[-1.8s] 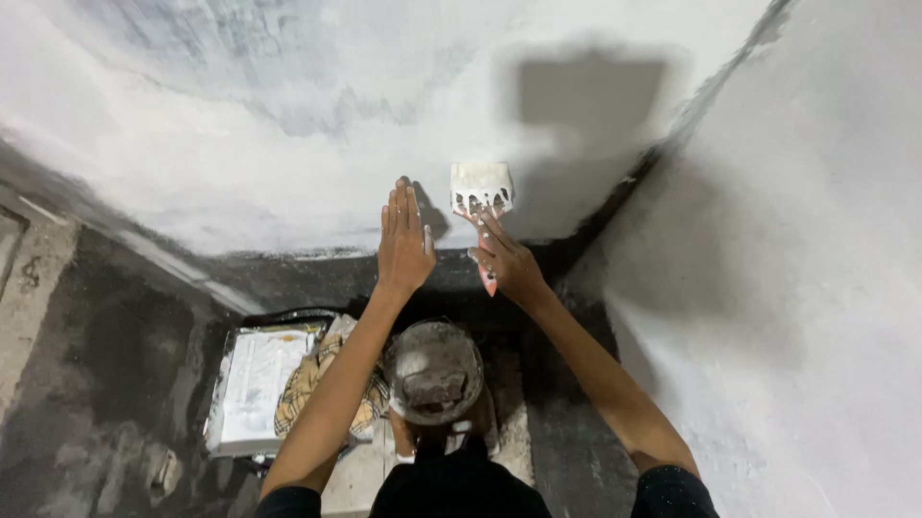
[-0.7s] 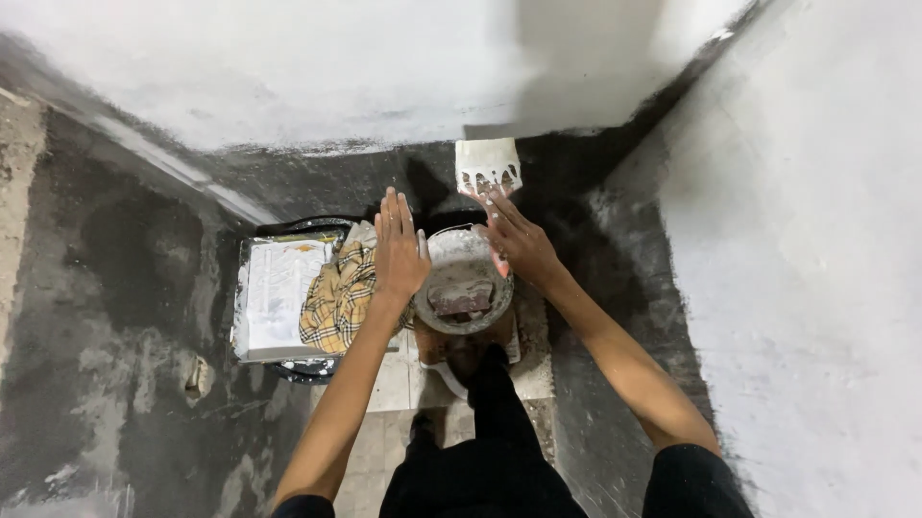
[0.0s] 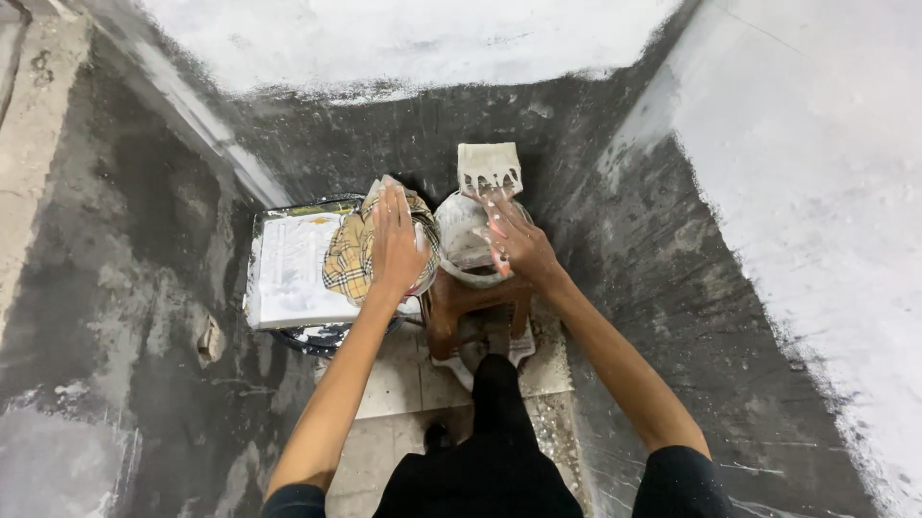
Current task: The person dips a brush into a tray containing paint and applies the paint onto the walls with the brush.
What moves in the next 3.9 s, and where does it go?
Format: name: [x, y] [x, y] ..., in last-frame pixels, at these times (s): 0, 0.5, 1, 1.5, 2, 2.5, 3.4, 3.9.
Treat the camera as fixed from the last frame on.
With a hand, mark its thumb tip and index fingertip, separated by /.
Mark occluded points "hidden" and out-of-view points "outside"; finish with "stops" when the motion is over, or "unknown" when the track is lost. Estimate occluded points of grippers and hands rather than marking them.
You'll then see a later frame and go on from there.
wide paintbrush with orange handle: [491, 191] [499, 215] [487, 233] [379, 249] [351, 253] [324, 270] [334, 289] [332, 287]
left hand: [419, 229]/[395, 186] [428, 243]/[403, 207] [407, 269]/[380, 235] [308, 283]/[281, 248] [275, 289]/[251, 255] [281, 303]/[260, 274] [300, 317]/[291, 289] [304, 319]/[293, 294]
right hand: [493, 235]/[477, 225] [502, 260]/[494, 253] [493, 272]/[480, 260] [388, 290]/[363, 278] [365, 288]/[341, 278] [332, 302]/[310, 291] [336, 321]/[326, 309] [331, 311]/[327, 302]

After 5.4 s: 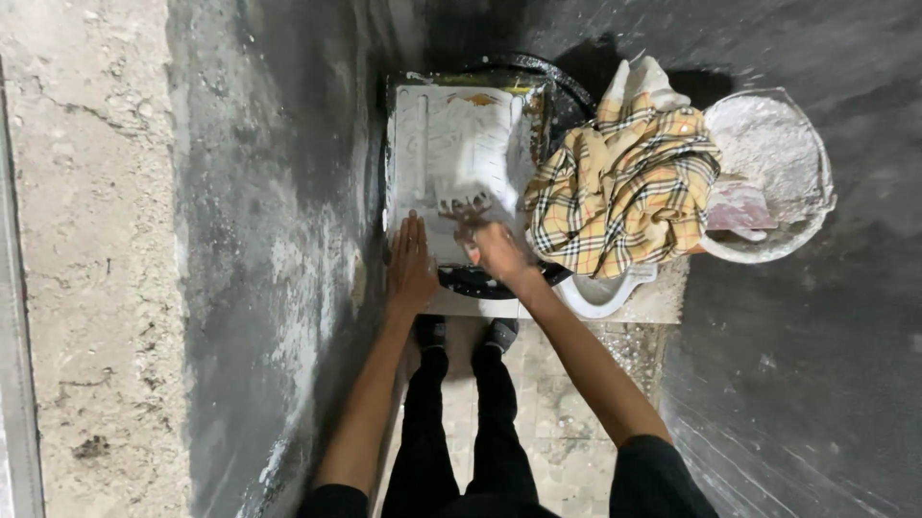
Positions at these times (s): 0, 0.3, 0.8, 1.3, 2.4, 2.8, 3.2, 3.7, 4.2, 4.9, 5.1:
wide paintbrush with orange handle: [465, 209] [461, 196] [473, 250] [479, 217] [487, 175] [483, 193] [492, 202] [492, 193] [491, 163] [489, 229] [495, 219]
left hand: [431, 261]/[417, 218] [433, 260]/[420, 220] [431, 258]/[420, 218] [433, 256]/[421, 216] [435, 247]/[421, 208] [435, 235]/[421, 196] [432, 233]/[420, 195] [434, 231]/[421, 195] [430, 233]/[417, 199] [436, 244]/[420, 206] [436, 227]/[419, 182]
right hand: [475, 241]/[459, 229] [463, 224]/[450, 204] [471, 280]/[459, 265] [479, 255]/[471, 243] [485, 206]/[472, 189] [478, 227]/[469, 195] [486, 227]/[478, 219] [488, 215]/[477, 206] [485, 201]/[473, 187] [492, 269]/[479, 237] [489, 265]/[480, 252]

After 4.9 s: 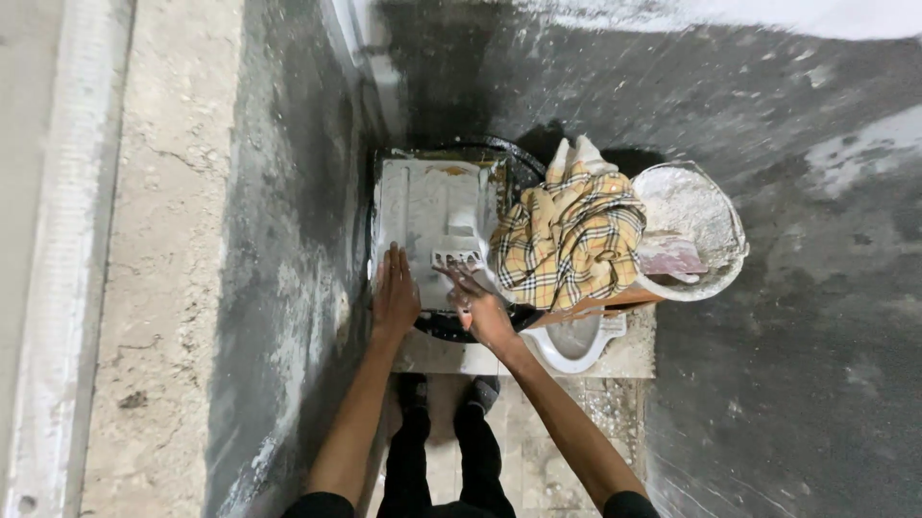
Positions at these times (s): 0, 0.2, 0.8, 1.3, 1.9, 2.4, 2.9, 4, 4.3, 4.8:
wide paintbrush with orange handle: [457, 265] [460, 254] [490, 211] [509, 195] [517, 140] outside outside hidden hidden hidden
left hand: [413, 283]/[399, 249] [413, 264]/[398, 227] [406, 219]/[382, 163] [404, 188]/[363, 130] [401, 144]/[356, 71] [405, 40]/outside outside unknown
right hand: [459, 298]/[448, 271] [456, 293]/[448, 281] [482, 266]/[480, 228] [510, 262]/[487, 221] [512, 217]/[496, 189] [545, 96]/[512, 72] outside unknown

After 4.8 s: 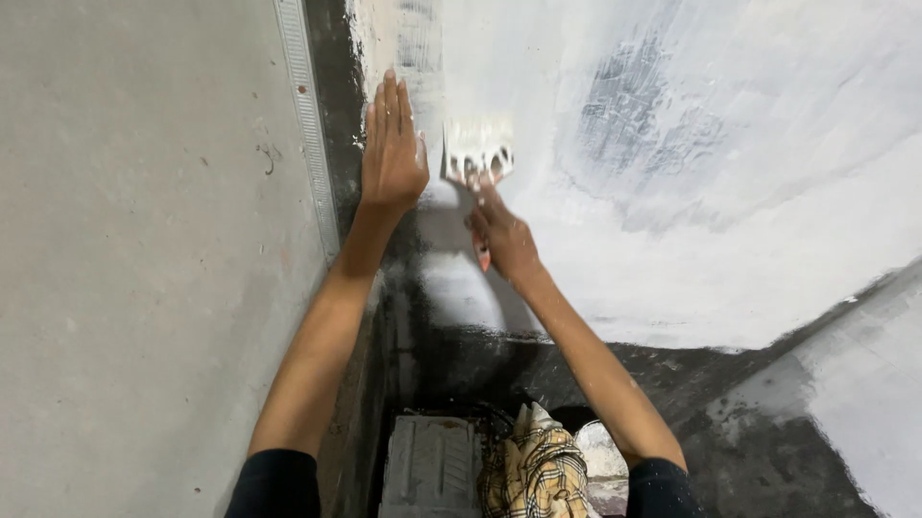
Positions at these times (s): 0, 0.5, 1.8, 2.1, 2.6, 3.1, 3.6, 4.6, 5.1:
wide paintbrush with orange handle: [478, 174] [492, 29] outside [465, 169] [462, 26] outside [451, 153] [497, 14] [506, 77]
left hand: [417, 133]/[397, 79] [411, 82]/[387, 19] [370, 84]/[346, 23] [362, 75]/[346, 10] [351, 85]/[344, 13] [350, 90]/[339, 13] [351, 85]/[337, 15] [363, 70]/[339, 14] [366, 63]/[336, 6]
right hand: [476, 216]/[467, 195] [483, 89]/[477, 93] [482, 54]/[465, 59] [463, 199]/[456, 184] [449, 82]/[441, 71] [457, 38]/[451, 50] [443, 190]/[442, 186] [493, 68]/[493, 29] [501, 126]/[487, 121]

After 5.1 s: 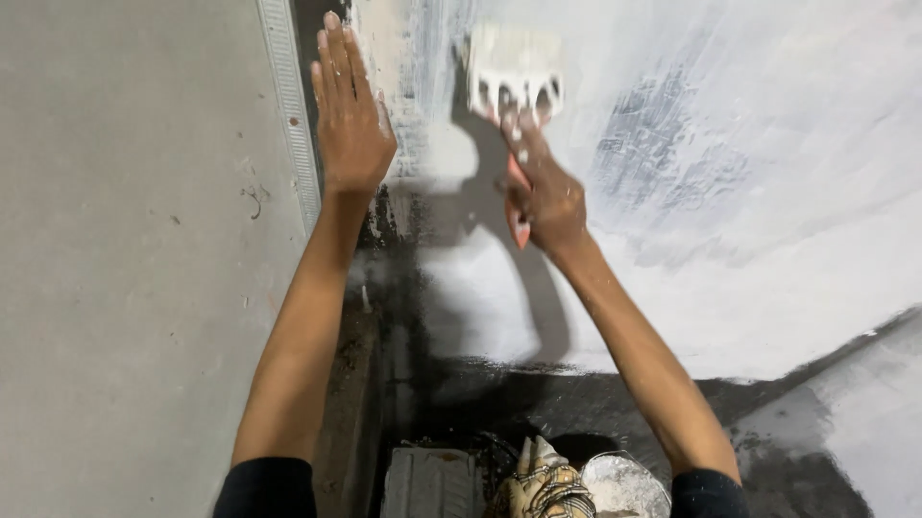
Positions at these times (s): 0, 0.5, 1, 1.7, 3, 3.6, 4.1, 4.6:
wide paintbrush with orange handle: [516, 109] [505, 176] [545, 49] [558, 102] [518, 151] [542, 115] outside outside
left hand: [369, 92]/[339, 36] [369, 91]/[340, 27] [367, 95]/[332, 21] [368, 114]/[332, 35] [365, 104]/[330, 27] [371, 102]/[333, 26] [364, 106]/[327, 26] [365, 106]/[326, 26]
right hand: [510, 159]/[496, 155] [494, 226]/[493, 212] [523, 104]/[523, 104] [546, 153]/[538, 162] [503, 203]/[493, 204] [531, 166]/[514, 165] [609, 13]/[599, 22] outside

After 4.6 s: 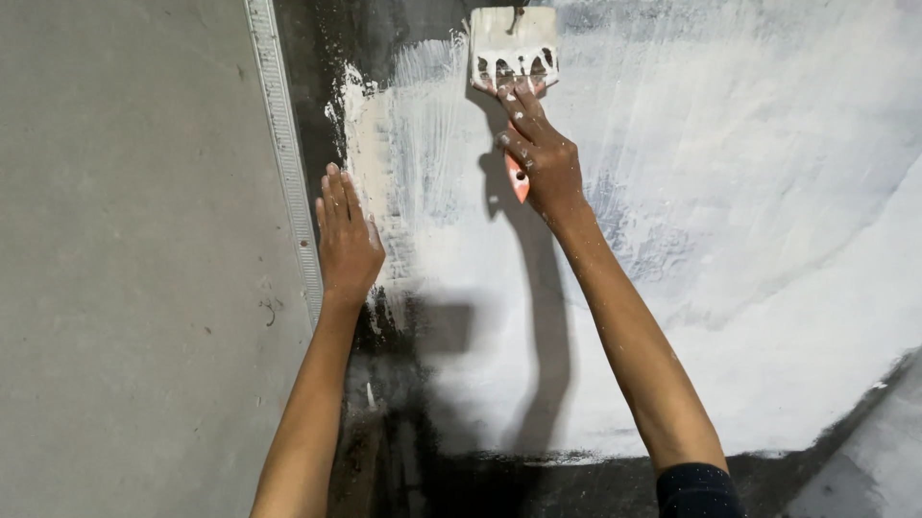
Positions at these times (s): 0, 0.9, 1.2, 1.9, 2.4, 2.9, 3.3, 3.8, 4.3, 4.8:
wide paintbrush with orange handle: [514, 81] [475, 173] [466, 82] [444, 133] [433, 77] [421, 166] [423, 198] [415, 119] [413, 106] [428, 223]
right hand: [511, 136]/[506, 141] [480, 215]/[475, 224] [460, 139]/[455, 141] [439, 179]/[432, 181] [430, 135]/[424, 135] [427, 209]/[408, 205] [413, 245]/[398, 229] [415, 163]/[401, 158] [411, 164]/[400, 150] [434, 273]/[434, 272]

